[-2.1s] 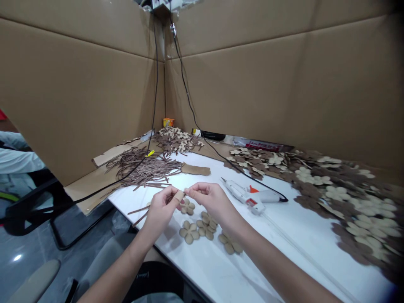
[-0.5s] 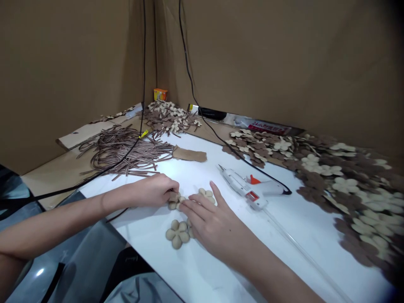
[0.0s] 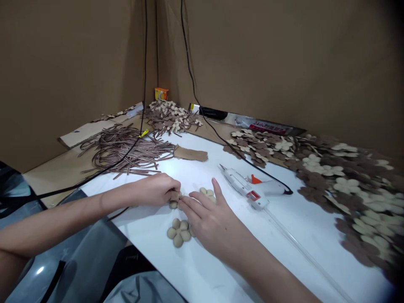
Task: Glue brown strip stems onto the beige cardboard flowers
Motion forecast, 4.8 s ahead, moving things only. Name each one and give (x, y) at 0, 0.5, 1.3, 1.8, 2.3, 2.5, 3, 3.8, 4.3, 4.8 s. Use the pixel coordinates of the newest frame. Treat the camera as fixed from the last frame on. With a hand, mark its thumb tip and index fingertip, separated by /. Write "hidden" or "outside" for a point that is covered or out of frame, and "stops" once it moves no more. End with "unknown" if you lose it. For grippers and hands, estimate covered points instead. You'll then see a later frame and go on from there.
folded brown strip: (177, 194) (175, 191) (172, 187) (172, 190) (170, 188) (171, 189) (169, 186) (172, 185) stops
folded brown strip: hidden hidden hidden hidden hidden hidden hidden (163, 155) (181, 150) (194, 158)
left hand: (174, 194)/(174, 200) (172, 193)/(172, 199) (168, 181)/(170, 185) (171, 233)/(183, 203) (168, 220)/(176, 198) (165, 222)/(177, 204) (175, 228)/(182, 202) (171, 209)/(181, 197) (176, 224)/(180, 198) (173, 224)/(180, 201)
right hand: (194, 213)/(181, 203) (192, 214)/(178, 202) (192, 215)/(179, 202) (199, 215)/(180, 202) (198, 214)/(179, 200) (202, 220)/(180, 204) (216, 185)/(194, 181) (171, 152)/(172, 156) (191, 144)/(186, 148) (201, 152)/(198, 156)

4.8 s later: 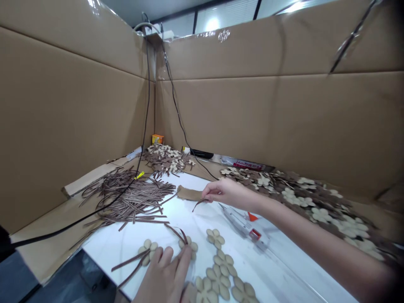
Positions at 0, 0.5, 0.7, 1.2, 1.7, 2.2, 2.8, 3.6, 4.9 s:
folded brown strip: (199, 203) (212, 216) (218, 220) (221, 211) (231, 227) (227, 222) (238, 227) (243, 224) (243, 216)
right hand: (205, 197)/(202, 200) (216, 206)/(216, 204) (224, 214)/(221, 207) (232, 210)/(226, 201) (234, 209)/(226, 202) (233, 210)/(226, 201) (238, 214)/(233, 209) (248, 209)/(244, 195) (250, 201)/(244, 184)

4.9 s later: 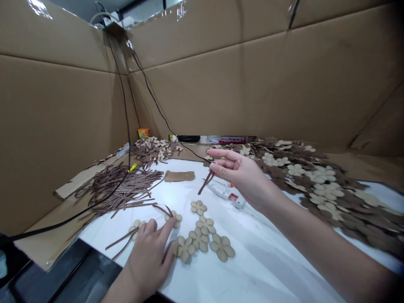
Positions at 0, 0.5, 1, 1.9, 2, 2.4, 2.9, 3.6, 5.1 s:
folded brown strip: (207, 179) (205, 177) (197, 184) (193, 188) (194, 188) (190, 188) (193, 193) (198, 196) (190, 189)
left hand: (170, 242)/(176, 219) (169, 242)/(174, 217) (165, 238)/(175, 217) (201, 192)/(200, 202) (201, 190)/(198, 204) (195, 189)/(198, 200) (197, 195)/(198, 208) (197, 196)/(208, 202) (196, 187)/(195, 197)
right hand: (209, 164)/(208, 152) (211, 165)/(212, 156) (203, 173)/(206, 165) (194, 184)/(195, 177) (194, 184)/(194, 178) (195, 175)/(192, 185) (195, 184)/(195, 191) (199, 183)/(201, 189) (196, 184)/(193, 192)

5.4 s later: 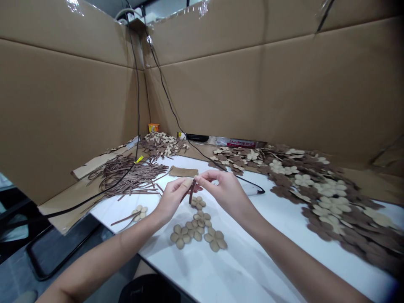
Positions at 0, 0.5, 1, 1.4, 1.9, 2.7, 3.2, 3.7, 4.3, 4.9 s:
folded brown strip: (191, 191) (191, 192) (191, 188) (190, 190) (192, 191) (202, 187) (205, 183) (200, 185) (194, 189) (192, 192)
left hand: (193, 179)/(199, 189) (196, 181)/(198, 192) (194, 177)/(200, 188) (191, 176)/(200, 189) (196, 181)/(199, 193) (209, 204)/(207, 198) (198, 191)/(194, 180) (177, 172)/(183, 171) (194, 177)/(201, 183) (195, 181)/(201, 187)
right hand: (198, 178)/(196, 189) (198, 178)/(198, 188) (197, 175)/(197, 187) (197, 178)/(196, 187) (199, 179)/(198, 189) (208, 173)/(208, 182) (210, 172)/(208, 179) (205, 173)/(206, 182) (200, 177)/(198, 186) (199, 180)/(198, 189)

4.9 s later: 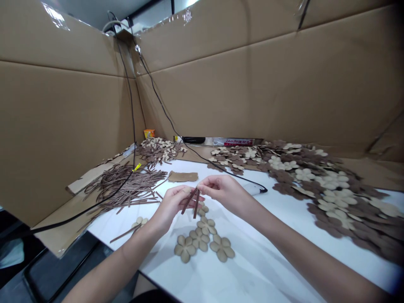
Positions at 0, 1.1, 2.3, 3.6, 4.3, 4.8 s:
folded brown strip: (193, 199) (195, 199) (190, 202) (200, 204) (197, 205) (196, 205)
left hand: (194, 187)/(201, 193) (199, 188)/(198, 193) (198, 202)/(194, 207) (201, 205)/(201, 207) (200, 207)/(197, 208) (200, 207)/(196, 209)
right hand: (198, 186)/(199, 195) (197, 186)/(196, 194) (218, 223)/(205, 218) (206, 201)/(205, 209) (204, 206)/(203, 210) (209, 207)/(203, 207)

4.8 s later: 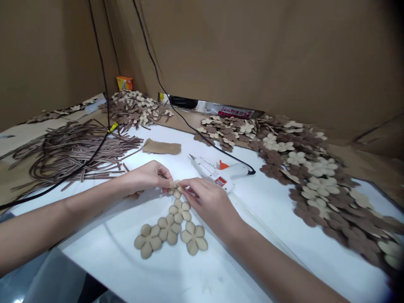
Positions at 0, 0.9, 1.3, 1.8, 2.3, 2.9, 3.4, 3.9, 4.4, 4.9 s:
folded brown strip: (172, 184) (171, 185) (169, 185) (162, 183) (172, 187) (174, 186) hidden hidden hidden hidden
left hand: (176, 187)/(171, 188) (177, 186)/(169, 190) (175, 187)/(163, 189) (155, 177)/(147, 187) (169, 197)/(172, 196) (166, 199)/(174, 197) (162, 197)/(176, 196) (161, 199)/(177, 194) (161, 199)/(178, 193) (163, 201)/(175, 198)
right hand: (187, 189)/(179, 187) (189, 197)/(178, 193) (189, 197)/(179, 191) (191, 194)/(179, 191) (189, 192)/(178, 189) (191, 197)/(179, 190) (191, 195)/(178, 188) (191, 198)/(180, 194) (190, 198)/(182, 197) (190, 194)/(179, 192)

